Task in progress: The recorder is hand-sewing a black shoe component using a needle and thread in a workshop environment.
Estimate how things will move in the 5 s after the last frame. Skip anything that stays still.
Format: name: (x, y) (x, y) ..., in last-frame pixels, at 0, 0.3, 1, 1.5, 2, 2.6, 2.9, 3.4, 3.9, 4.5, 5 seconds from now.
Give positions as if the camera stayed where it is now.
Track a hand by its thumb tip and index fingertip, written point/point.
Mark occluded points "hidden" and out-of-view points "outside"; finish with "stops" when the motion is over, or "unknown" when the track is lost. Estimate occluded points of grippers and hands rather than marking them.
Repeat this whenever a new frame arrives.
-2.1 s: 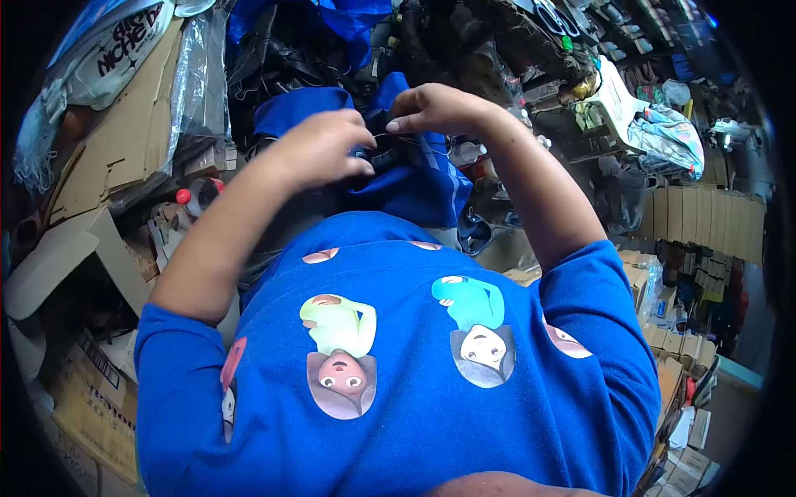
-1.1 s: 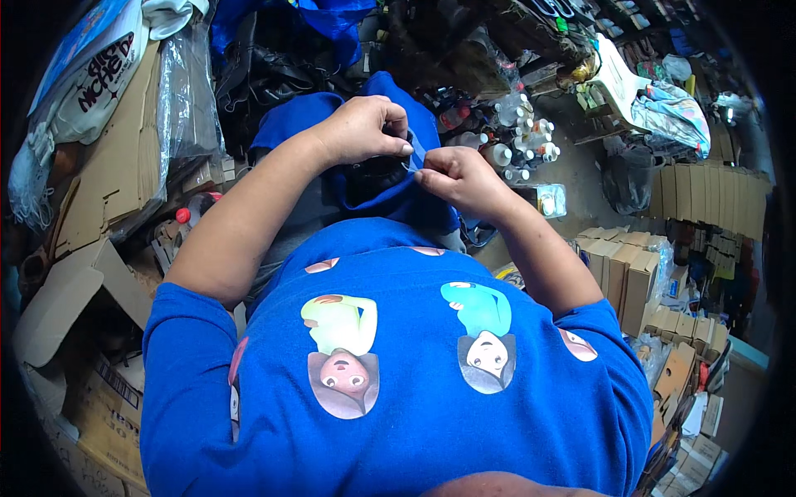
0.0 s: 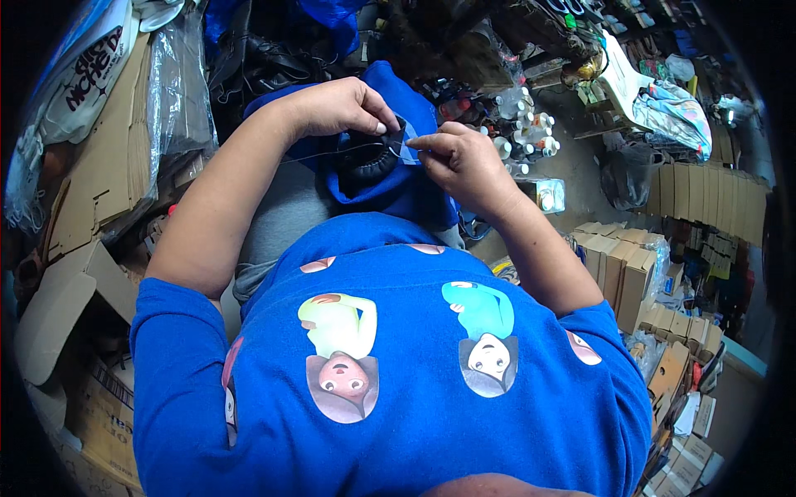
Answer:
white sewing thread: (354, 148) (354, 148) (380, 142) (357, 152) (392, 150) (389, 147) (386, 145) (385, 141) (410, 139) (368, 144) (361, 126)
metal sewing needle: (400, 142) (401, 140) (397, 138) (383, 139) (394, 141) (391, 139) (390, 136) (370, 141) (359, 144) (345, 149) hidden
metal sewing needle: hidden hidden hidden (356, 152) (378, 141) (380, 138) (376, 139) (404, 138) (436, 112) hidden hidden
left hand: (381, 135)/(395, 131) (384, 132)/(398, 131) (383, 138)/(395, 130) (327, 152)/(348, 138) (346, 143)/(366, 133) (367, 145)/(381, 132) (359, 150)/(367, 133) (349, 144)/(343, 138) (374, 140)/(380, 134) (315, 152)/(330, 142) (390, 216)/(384, 221)
right hand: (427, 159)/(414, 148) (430, 154)/(414, 140) (416, 151)/(404, 141) (419, 162)/(398, 145) (423, 148)/(401, 139) (415, 155)/(398, 141) (408, 154)/(396, 137) (415, 139)/(424, 137) (453, 105)/(458, 96) (425, 143)/(424, 137) (384, 95)/(375, 123)

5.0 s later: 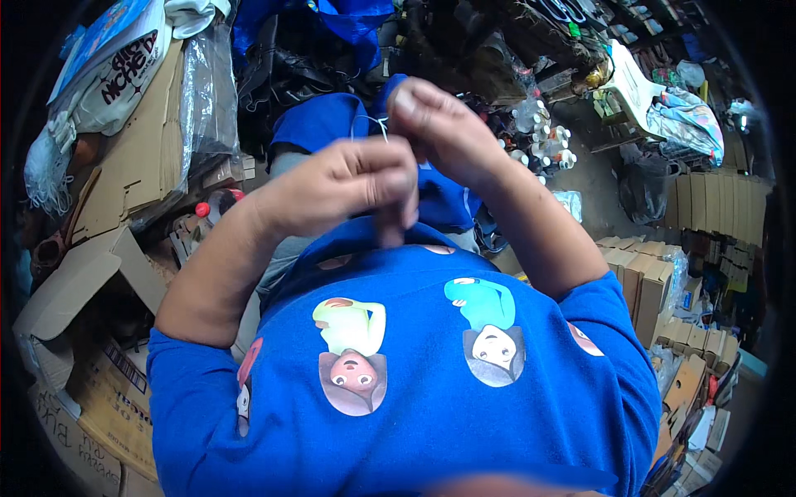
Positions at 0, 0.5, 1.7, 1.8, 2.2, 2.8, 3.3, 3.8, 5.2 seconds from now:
white sewing thread: (381, 127) (395, 142) (408, 148) (409, 150) (407, 154) (403, 146) (399, 144) (400, 146) (410, 154)
metal sewing needle: hidden (598, 195) hidden hidden hidden hidden hidden (478, 168) hidden
left hand: (404, 206)/(400, 212) (56, 153)/(50, 142) (405, 145)/(408, 141) (406, 144)/(410, 141) (395, 153)/(416, 146) (385, 133)/(386, 113) (336, 72)/(357, 92) (324, 80)/(316, 118) (413, 146)/(410, 134)
right hand: (401, 101)/(394, 126) (598, 204)/(598, 198) (428, 150)/(415, 142) (433, 153)/(420, 144) (437, 157)/(418, 152) (422, 144)/(416, 141) (484, 81)/(457, 83) (500, 104)/(506, 138) (422, 165)/(435, 171)

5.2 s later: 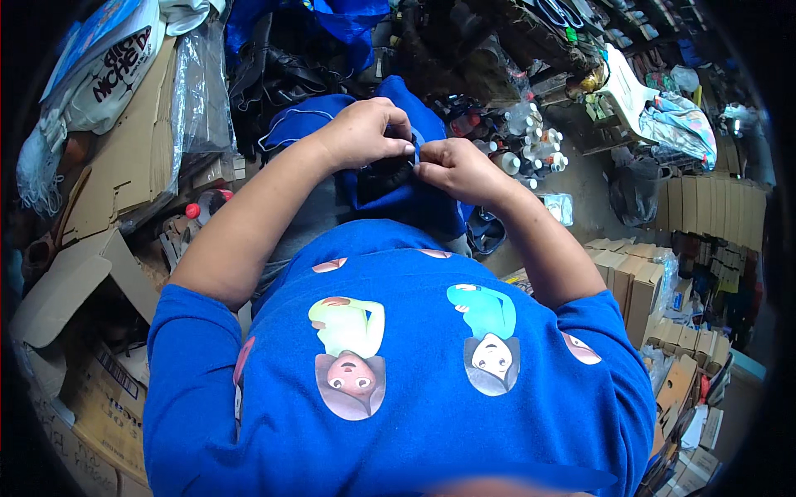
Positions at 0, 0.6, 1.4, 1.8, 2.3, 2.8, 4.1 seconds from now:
white sewing thread: (298, 114) (298, 114) (298, 114) (298, 114) (406, 159) (337, 141) (397, 155)
metal sewing needle: hidden (415, 151) (405, 152) (408, 151) (409, 150) (397, 150) (402, 152)
left hand: (404, 149)/(402, 136) (396, 142)/(401, 140) (391, 144)/(405, 141) (398, 142)/(409, 141) (395, 149)/(407, 143) (268, 133)/(282, 119) (370, 153)/(385, 143)
right hand: (414, 168)/(427, 174) (444, 165)/(429, 152) (434, 171)/(418, 157) (435, 165)/(415, 152) (428, 159)/(415, 149) (425, 172)/(410, 155) (423, 162)/(407, 152)

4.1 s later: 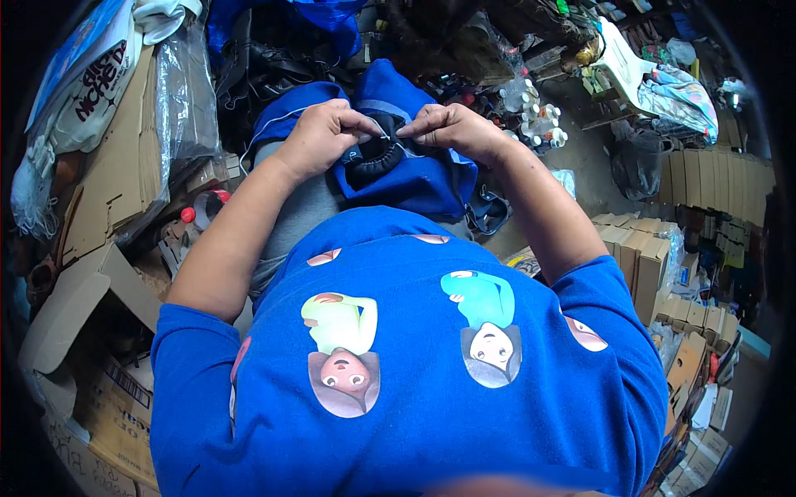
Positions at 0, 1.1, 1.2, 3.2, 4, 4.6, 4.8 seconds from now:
white sewing thread: (389, 140) (372, 116) (372, 115) (376, 134) (379, 134) (389, 137) (390, 139)
metal sewing needle: (394, 137) (374, 140) (374, 140) hidden hidden hidden hidden
metal sewing needle: (383, 137) (410, 130) (415, 128) (517, 164) hidden hidden hidden
left hand: (361, 141)/(376, 129) (360, 139)/(358, 133) (362, 140)/(361, 133) (106, 96)/(109, 83) (329, 118)/(335, 93) (380, 132)/(385, 131) (378, 136)/(391, 130)
right hand: (417, 145)/(399, 136) (415, 136)/(420, 134) (416, 137)/(419, 135) (525, 170)/(520, 163) (431, 122)/(418, 111) (407, 142)/(400, 132) (415, 149)/(403, 137)

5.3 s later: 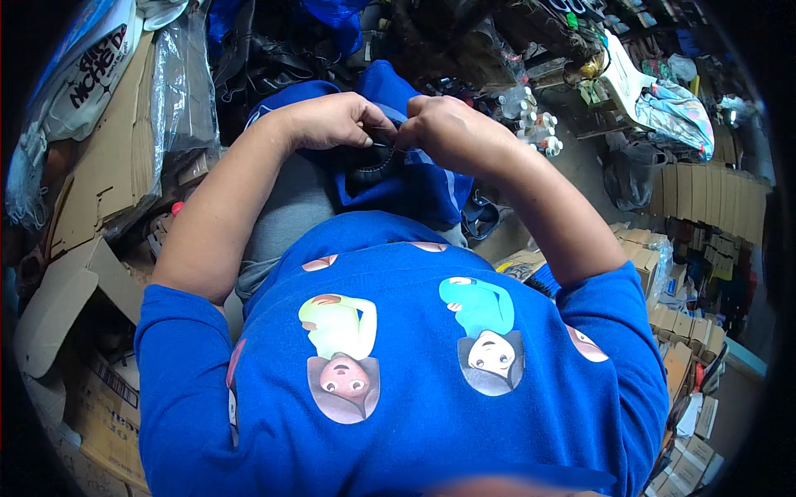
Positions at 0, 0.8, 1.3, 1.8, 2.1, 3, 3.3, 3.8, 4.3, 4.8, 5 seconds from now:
black leather shoe piece: (372, 162) (370, 148) (370, 148) (370, 148) (377, 154) (388, 144) (388, 143) (372, 154) stops
metal sewing needle: hidden hidden hidden hidden hidden (410, 154) (416, 162) (406, 136) (403, 136) (399, 134) (394, 132)
left hand: (369, 146)/(398, 134) (325, 155)/(319, 139) (308, 60)/(312, 101) (229, 125)/(234, 98) (361, 183)/(364, 162) (395, 178)/(381, 161) (391, 181)/(383, 161) (387, 121)/(390, 117) (384, 127)/(396, 125) stops
right hand: (416, 141)/(405, 141) (412, 145)/(412, 130) (476, 83)/(470, 112) (490, 122)/(484, 99) (381, 136)/(392, 125) (411, 154)/(430, 165) (429, 161)/(441, 176) (435, 150)/(420, 137) (428, 139)/(415, 132) (428, 148)/(412, 134) (423, 142)/(406, 132)

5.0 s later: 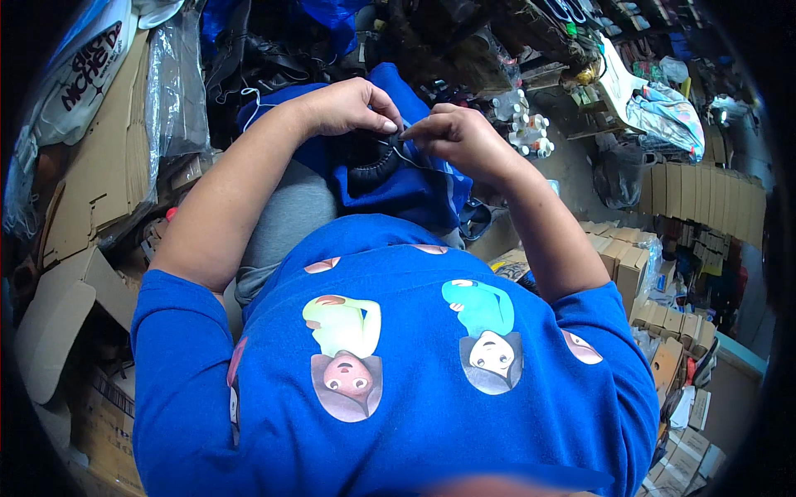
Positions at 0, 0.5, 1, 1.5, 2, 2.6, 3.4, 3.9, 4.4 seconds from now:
white sewing thread: (400, 154) (397, 150) (362, 132) (379, 134) (390, 145) (392, 147) (405, 156) (376, 114) (404, 144)
metal sewing needle: hidden hidden (361, 157) (380, 142) (383, 142) (398, 141) (448, 121) hidden hidden
left hand: (390, 133)/(400, 131) (376, 132)/(392, 121) (337, 158)/(356, 144) (353, 144)/(369, 137) (364, 144)/(377, 135) (372, 146)/(373, 134) (373, 140)/(375, 135) (362, 142)/(364, 136) (258, 94)/(269, 96)
right hand: (425, 148)/(408, 138) (405, 151)/(396, 140) (422, 171)/(402, 150) (423, 149)/(403, 140) (421, 152)/(399, 140) (403, 152)/(394, 140) (456, 123)/(461, 124) (408, 142)/(411, 138) (488, 71)/(473, 76)

